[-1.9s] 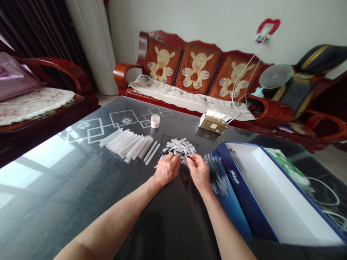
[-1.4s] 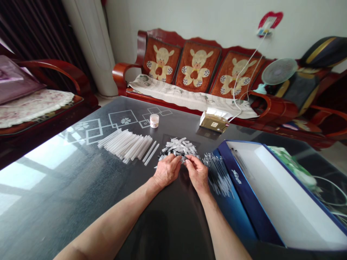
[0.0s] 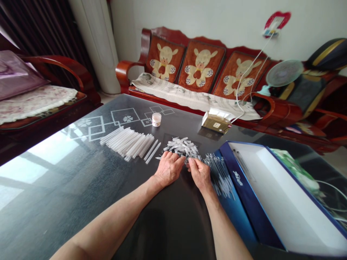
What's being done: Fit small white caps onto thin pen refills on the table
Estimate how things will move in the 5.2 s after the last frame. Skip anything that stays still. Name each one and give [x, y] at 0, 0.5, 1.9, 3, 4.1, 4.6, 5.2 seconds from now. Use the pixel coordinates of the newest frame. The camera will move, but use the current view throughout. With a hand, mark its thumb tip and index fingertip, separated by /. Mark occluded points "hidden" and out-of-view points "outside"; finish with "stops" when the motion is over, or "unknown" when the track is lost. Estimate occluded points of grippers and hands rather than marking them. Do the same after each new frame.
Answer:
small white pen cap: hidden hidden hidden hidden [183, 157] [189, 152] [190, 155]
left hand: [183, 162]/[185, 159] [184, 163]/[185, 160] [178, 155]/[179, 154] [181, 159]/[182, 155] [176, 154]/[177, 149] [178, 156]/[179, 150] [182, 161]/[183, 156]
right hand: [190, 160]/[187, 163] [190, 159]/[187, 166] [198, 155]/[192, 161] [192, 157]/[191, 154] [183, 161]/[181, 158] [190, 155]/[189, 152] [196, 154]/[196, 152]

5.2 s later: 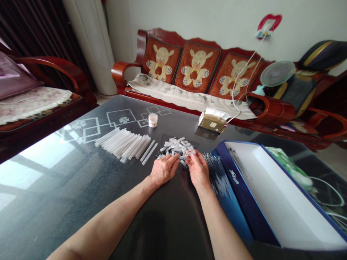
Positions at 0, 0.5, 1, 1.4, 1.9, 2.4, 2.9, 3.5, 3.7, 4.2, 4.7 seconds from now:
translucent white pen barrel: [170, 157] [171, 157] [171, 158] [173, 157] [192, 157] [244, 165] [236, 162] [241, 163] stops
translucent white pen barrel: [150, 154] [150, 154] [150, 154] [150, 154] [150, 154] [150, 154] [150, 154] [155, 152] [157, 151] [162, 150] [170, 152]
small white pen cap: [187, 155] [183, 156] [182, 157] [182, 157] [202, 158] hidden hidden hidden hidden hidden hidden
left hand: [179, 161]/[180, 156] [178, 161]/[177, 160] [178, 161]/[175, 161] [178, 161]/[177, 159] [177, 161]/[179, 150] [172, 158]/[178, 152] [169, 154]/[169, 154] [155, 148]/[157, 147] [154, 146]/[157, 144] [166, 149]/[165, 147] [172, 155]/[179, 148]
right hand: [192, 153]/[192, 152] [187, 156]/[186, 152] [185, 155]/[186, 153] [185, 155]/[187, 151] [209, 160]/[204, 157] [252, 170]/[250, 169] [239, 159]/[236, 159] [212, 170]/[206, 166] [192, 182]/[186, 177] [192, 180]/[185, 175] [202, 165]/[202, 166]

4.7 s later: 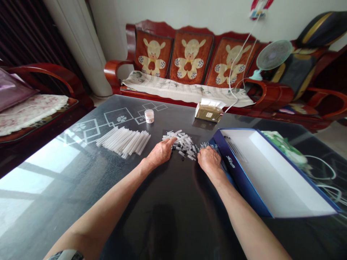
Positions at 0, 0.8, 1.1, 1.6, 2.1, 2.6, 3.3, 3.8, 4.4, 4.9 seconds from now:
thin pen refill: [205, 150] [193, 138] [197, 140] [193, 141] hidden hidden hidden hidden hidden hidden
small black pen end plug: [183, 160] [183, 160] [183, 160] hidden hidden hidden [182, 158] [180, 146] stops
left hand: [170, 147]/[176, 140] [179, 149]/[180, 142] [179, 148]/[178, 145] [178, 148]/[178, 144] [177, 149]/[177, 148] [176, 148]/[180, 142] [174, 146]/[176, 142] [177, 148]/[177, 144] [177, 149]/[178, 146] [178, 149]/[178, 149]
right hand: [200, 154]/[200, 155] [194, 141]/[193, 136] [198, 138]/[194, 139] [191, 141]/[187, 142] unknown

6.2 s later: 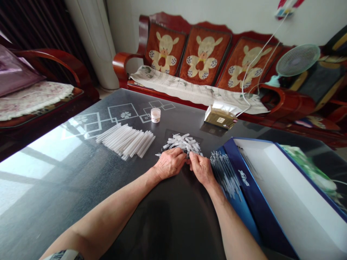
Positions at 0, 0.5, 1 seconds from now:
translucent white pen barrel: [172, 155] [172, 156] [176, 142]
left hand: [187, 159]/[185, 159] [187, 159]/[184, 160] [175, 143]/[177, 145]

